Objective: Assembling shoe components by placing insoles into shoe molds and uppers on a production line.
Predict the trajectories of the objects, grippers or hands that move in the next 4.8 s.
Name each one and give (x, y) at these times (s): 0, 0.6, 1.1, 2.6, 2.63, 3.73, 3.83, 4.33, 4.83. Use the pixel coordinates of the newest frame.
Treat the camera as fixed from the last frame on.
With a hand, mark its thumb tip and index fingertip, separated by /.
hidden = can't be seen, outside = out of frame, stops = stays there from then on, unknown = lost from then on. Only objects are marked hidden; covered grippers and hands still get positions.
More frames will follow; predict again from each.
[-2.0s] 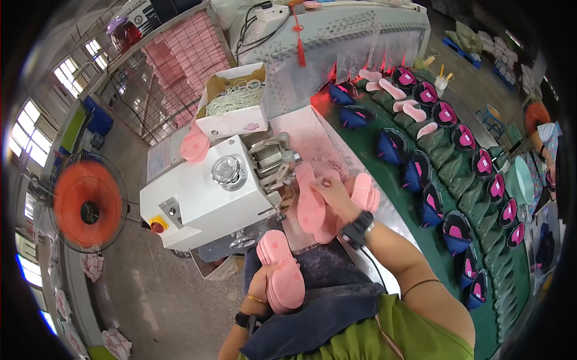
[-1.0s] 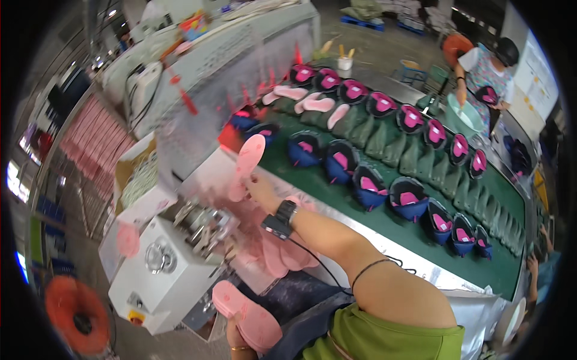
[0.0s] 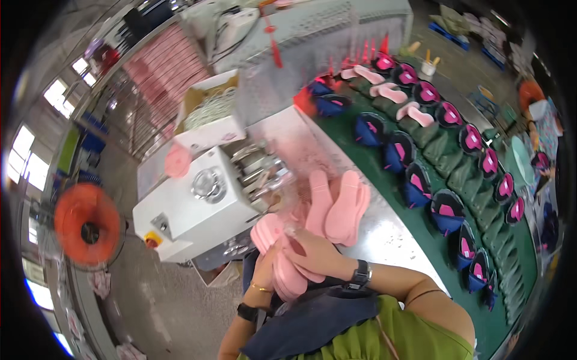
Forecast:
stack of pink insoles: (278, 258) (275, 289) (266, 287) (283, 273) (282, 276) (270, 290) (268, 292) (300, 275) (279, 274)
pink insole: (298, 256) (285, 190) (285, 183) (436, 128) stops
pink insole: hidden hidden hidden (313, 237) (314, 237) (314, 148) (325, 141) (469, 142) (452, 138)
left hand: (274, 244)/(282, 239) (272, 287)/(287, 279) (260, 284)/(276, 278) (275, 267)/(286, 266) (275, 270)/(286, 268) (264, 288)/(269, 283) (261, 291)/(266, 284) (287, 278)/(293, 267) (282, 265)/(289, 260)
right hand: (288, 252)/(288, 238) (293, 178)/(303, 166) (301, 175)/(306, 175) (321, 229)/(322, 226) (320, 223)/(321, 221) (305, 166)/(309, 162) (319, 154)/(318, 157) (441, 149)/(442, 143) (299, 271)/(299, 254)

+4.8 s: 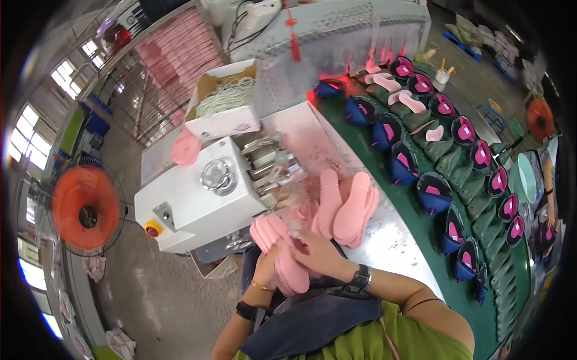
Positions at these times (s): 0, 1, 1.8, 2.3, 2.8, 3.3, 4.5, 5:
stack of pink insoles: (276, 254) (278, 274) (287, 262) (289, 261) (286, 274) (276, 277) (286, 268) (282, 279)
pink insole: (290, 255) (288, 183) (459, 156) (449, 146) stops
pink insole: hidden hidden hidden (303, 261) (325, 179) (309, 169) (456, 150) (456, 150)
pink insole: hidden hidden hidden hidden hidden hidden (321, 236) (309, 210)
left hand: (279, 245)/(285, 241) (272, 273)/(280, 266) (277, 259)/(287, 251) (289, 261)/(295, 257) (274, 276)/(289, 271) (271, 274)/(281, 271) (283, 271)/(286, 263) (279, 270)/(296, 269)
right hand: (295, 249)/(295, 234) (311, 168)/(315, 169) (444, 164)/(448, 161) (310, 252)/(315, 248) (316, 181)/(321, 172) (319, 163)/(326, 170) (327, 233)/(327, 221) (316, 200)/(319, 191)

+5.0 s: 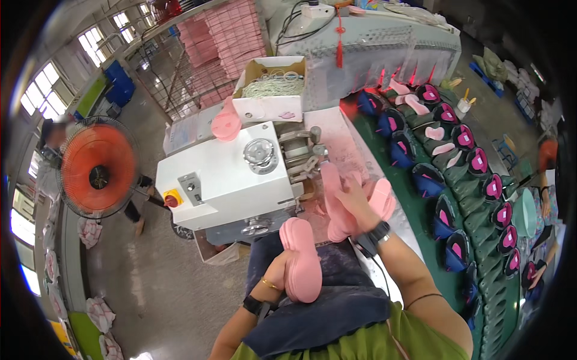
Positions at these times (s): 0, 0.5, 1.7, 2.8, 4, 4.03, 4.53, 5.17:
stack of pink insoles: (301, 260) (297, 242) (301, 259) (296, 270) (298, 262) (300, 261) (303, 262) (283, 248)
pink insole: (334, 193) (365, 168) (461, 164) stops
pink insole: hidden hidden hidden (344, 178) (471, 175) stops
pink insole: hidden hidden hidden hidden hidden hidden (347, 215) (344, 189)
left hand: (300, 250)/(314, 251) (293, 246)/(303, 246) (297, 257)/(303, 248) (294, 265)/(302, 260) (297, 258)/(302, 251) (298, 260)/(300, 251) (299, 251)/(312, 247) (275, 245)/(291, 230)
right hand: (336, 190)/(338, 182) (354, 166)/(356, 163) (429, 167)/(433, 161) (354, 183)/(361, 174) (418, 180)/(420, 173) (399, 183)/(397, 177) (344, 210)/(350, 197) (360, 178)/(367, 176)

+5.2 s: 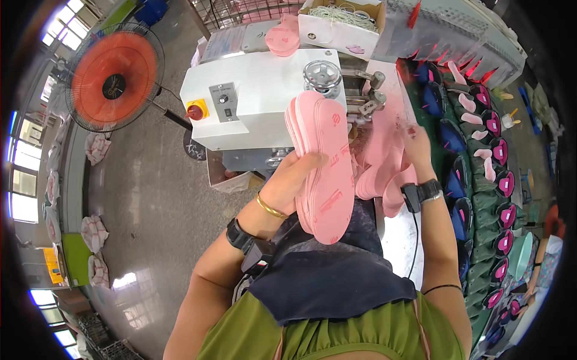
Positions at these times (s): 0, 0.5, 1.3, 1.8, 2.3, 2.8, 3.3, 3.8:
stack of pink insoles: (322, 166) (315, 193) (337, 201) (316, 212) (309, 213) (317, 208) (322, 207) (329, 208)
pink insole: (386, 128) (450, 121) (497, 187) stops
pink insole: hidden hidden (374, 203) (384, 133) (393, 120) (476, 167) (499, 197) (499, 197)
left hand: (317, 160)/(332, 150) (309, 184)/(313, 178) (341, 202)/(344, 200) (318, 206)/(330, 206) (311, 205)/(319, 200) (317, 205)/(324, 196) (323, 204)/(330, 194) (334, 197)/(343, 195)
right hand: (398, 125)/(403, 126) (423, 120)/(419, 123) (373, 193)/(371, 192) (385, 130)/(392, 128) (386, 121)/(386, 127) (463, 167)/(461, 168) (452, 170)/(454, 165) (382, 158)/(389, 149)

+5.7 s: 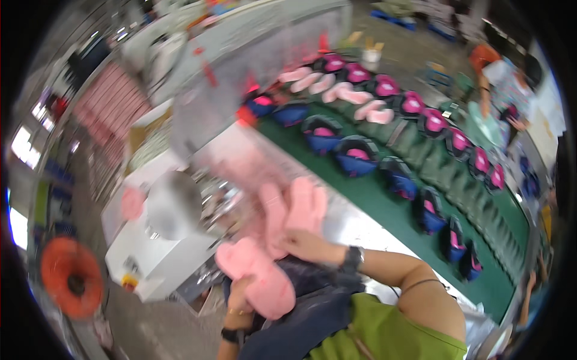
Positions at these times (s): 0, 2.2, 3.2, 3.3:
stack of pink insoles: (255, 277) (253, 280) (248, 297) (248, 298)
pink insole: (263, 273) (409, 129) stops
left hand: (256, 288)/(257, 280) (249, 284)/(251, 270) (239, 288)/(255, 285) (238, 288)/(254, 285)
right hand: (284, 237)/(285, 236) (286, 220)/(286, 212) (271, 188)/(275, 179) (266, 188)/(271, 181)

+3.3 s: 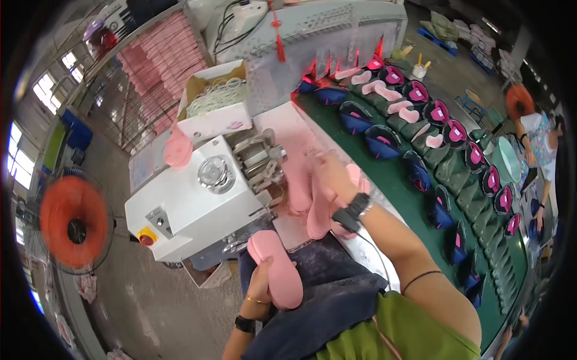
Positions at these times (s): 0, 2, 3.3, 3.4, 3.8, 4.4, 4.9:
stack of pink insoles: (276, 269) (294, 262) (280, 259) (286, 261) (286, 258) (285, 273) (273, 278)
pink insole: (298, 178) (446, 149) stops
pink insole: hidden (315, 154) (463, 169) (463, 166) (453, 156) stops
pink insole: hidden hidden hidden hidden (326, 252) (300, 189) (292, 182)
left hand: (269, 257)/(284, 257) (287, 248)/(305, 254) (272, 257)/(279, 252) (281, 259)/(288, 252) (290, 255)/(293, 245) (280, 265)/(297, 263) (266, 273)/(273, 268)
right hand: (313, 164)/(317, 160) (337, 171)/(336, 163) (444, 176)/(449, 174) (448, 173)/(450, 168) (313, 253)/(316, 245) (311, 171)/(319, 166) (309, 157)/(317, 158)

